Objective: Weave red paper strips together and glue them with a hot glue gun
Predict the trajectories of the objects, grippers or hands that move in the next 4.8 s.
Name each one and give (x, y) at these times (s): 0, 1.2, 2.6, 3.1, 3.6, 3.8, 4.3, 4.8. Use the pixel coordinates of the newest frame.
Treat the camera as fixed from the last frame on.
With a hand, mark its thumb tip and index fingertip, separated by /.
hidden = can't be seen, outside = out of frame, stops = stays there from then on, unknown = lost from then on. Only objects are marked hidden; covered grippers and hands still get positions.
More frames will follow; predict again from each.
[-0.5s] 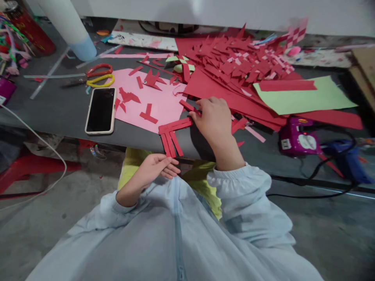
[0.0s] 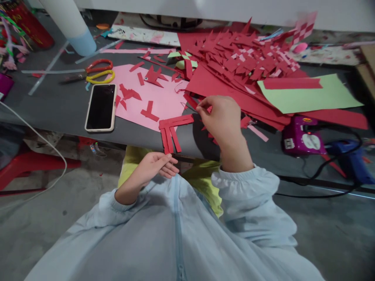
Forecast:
folded red paper strip: (192, 102) (186, 150) (188, 154) (188, 154) (187, 155) (185, 157) (181, 158) (179, 153)
left hand: (176, 154)/(177, 164) (178, 150)/(175, 144) (168, 155)/(169, 147) (167, 151)/(169, 145) (167, 147)/(167, 146) (167, 147)/(168, 147) (167, 148)/(171, 144) (167, 146)/(172, 143)
right hand: (200, 108)/(198, 110) (197, 158)/(189, 160) (192, 161)/(187, 160) (192, 160)/(186, 159) (191, 162)/(186, 160) (190, 163)/(186, 161) (192, 160)/(189, 160) (186, 150)/(187, 152)

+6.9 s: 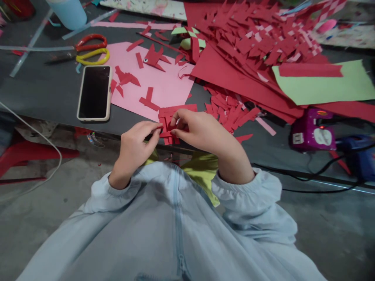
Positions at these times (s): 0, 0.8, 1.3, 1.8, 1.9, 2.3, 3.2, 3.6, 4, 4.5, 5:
woven red paper strip piece: (170, 119) (172, 119) (172, 119) (171, 120) (171, 120) (171, 119) (171, 119) (172, 117) (173, 116) (181, 115) (193, 104)
folded red paper strip: (170, 133) (177, 134) (176, 131) (176, 125) (176, 125) (177, 125) (182, 123) stops
left hand: (157, 131)/(163, 128) (173, 152)/(179, 147) (173, 152)/(179, 148) (174, 153)/(180, 148) (172, 152)/(179, 147) (165, 144)/(171, 136) (153, 131)/(160, 124) (154, 122)/(162, 110) (152, 124)/(165, 99) (158, 133)/(164, 101) (171, 139)/(189, 106)
right hand: (177, 131)/(173, 128) (185, 132)/(183, 126) (184, 126)/(183, 122) (184, 121)/(183, 117) (184, 123)/(182, 119) (185, 122)/(182, 119) (198, 117)/(198, 112) (175, 138)/(169, 130) (174, 137)/(170, 128) (167, 131)/(173, 122) (191, 120)/(191, 115)

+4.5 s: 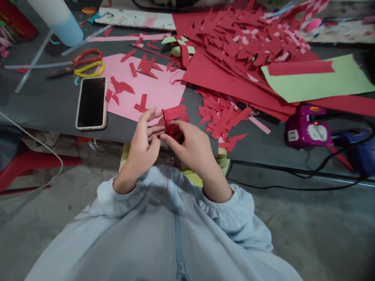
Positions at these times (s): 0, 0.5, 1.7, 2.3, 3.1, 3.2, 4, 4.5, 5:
woven red paper strip piece: (173, 119) (181, 110) (177, 124) (178, 124) (181, 128) (181, 128) (176, 127) stops
folded red paper strip: (174, 128) (171, 128) (165, 126) (166, 127) (174, 134) (175, 134) (173, 132) (186, 133) (187, 135)
left hand: (153, 138)/(155, 108) (163, 144)/(174, 114) (155, 128)/(159, 120) (162, 129)/(161, 126) (180, 126)/(172, 131) (181, 127)/(172, 132) (169, 131)/(170, 133) (167, 153)/(177, 139) (171, 156)/(180, 141)
right hand: (161, 136)/(167, 127) (182, 124)/(182, 120) (190, 136)/(188, 132) (188, 137)/(186, 132) (196, 136)/(187, 131) (194, 136)/(186, 131) (187, 136)/(184, 135) (189, 135)/(187, 135) (189, 137)/(189, 136)

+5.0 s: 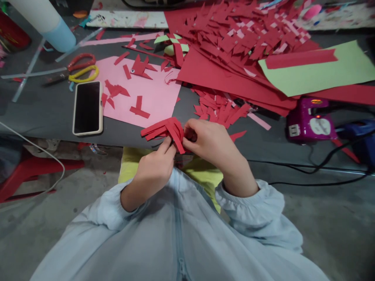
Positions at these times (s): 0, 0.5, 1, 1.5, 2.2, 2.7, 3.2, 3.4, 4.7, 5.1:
folded red paper strip: (184, 136) (186, 133) (189, 130) (200, 131) (205, 122) (197, 128) (194, 133) (192, 131) (193, 127) (194, 128)
left hand: (169, 158)/(177, 143) (168, 158)/(175, 141) (169, 158)/(174, 143) (169, 158)/(176, 146) (171, 155)/(178, 138) (175, 153)/(181, 140) (182, 156)/(178, 144) (181, 157)/(179, 150) (181, 152)/(181, 152) (182, 149)/(183, 148)
right hand: (186, 138)/(186, 137) (190, 140)/(188, 139) (194, 133)/(190, 131) (202, 129)/(199, 125) (196, 125)/(198, 119) (186, 134)/(183, 131) (181, 140)/(180, 138) (181, 139)/(179, 136) stops

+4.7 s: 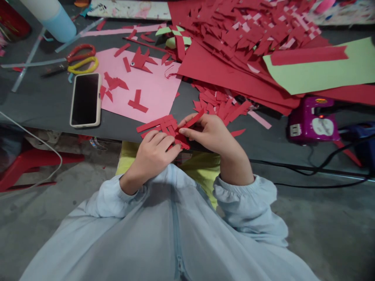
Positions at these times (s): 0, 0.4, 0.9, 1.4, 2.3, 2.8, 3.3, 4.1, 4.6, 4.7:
woven red paper strip piece: (168, 126) (168, 124) (168, 124) (169, 124) (168, 126) (169, 127) (166, 135) (166, 137) stops
folded red paper strip: (190, 123) (191, 123) (191, 127) (191, 129) (176, 131) (164, 133) (159, 138) (159, 141) stops
left hand: (177, 147)/(177, 148) (178, 145)/(179, 143) (176, 141)/(176, 142) (164, 130)/(164, 130) (160, 134)/(159, 137) (166, 149)/(166, 162) (173, 151)/(174, 161) (179, 151)/(180, 166) (179, 155)/(179, 169) (179, 156)/(179, 169)
right hand: (179, 131)/(180, 130) (180, 133)/(178, 130) (180, 135)/(178, 133) (178, 137)/(177, 132) (184, 131)/(176, 133) (189, 140)/(186, 139) (179, 155)/(175, 154) (181, 146)/(179, 143) (179, 147)/(180, 147) (180, 145)/(180, 149)

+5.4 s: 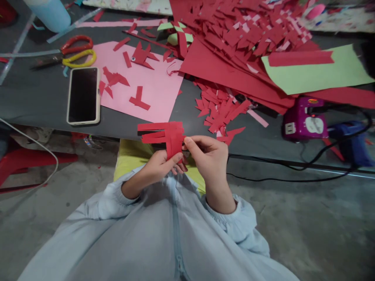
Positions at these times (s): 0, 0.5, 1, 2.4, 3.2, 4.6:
woven red paper strip piece: (171, 136) (168, 141) (178, 121) (181, 129) (182, 134) (179, 131)
folded red paper strip: (161, 140) (156, 147) hidden hidden hidden hidden
left hand: (187, 154)/(184, 166) (184, 156)/(183, 167) (185, 160)/(184, 154) (178, 138)/(181, 141) (173, 131)/(169, 139) (172, 127)/(168, 139)
right hand: (186, 138)/(184, 146) (185, 139)/(180, 147) (191, 130)/(188, 132) (190, 137)/(197, 157) (188, 136)/(195, 152) (193, 130)/(192, 144)

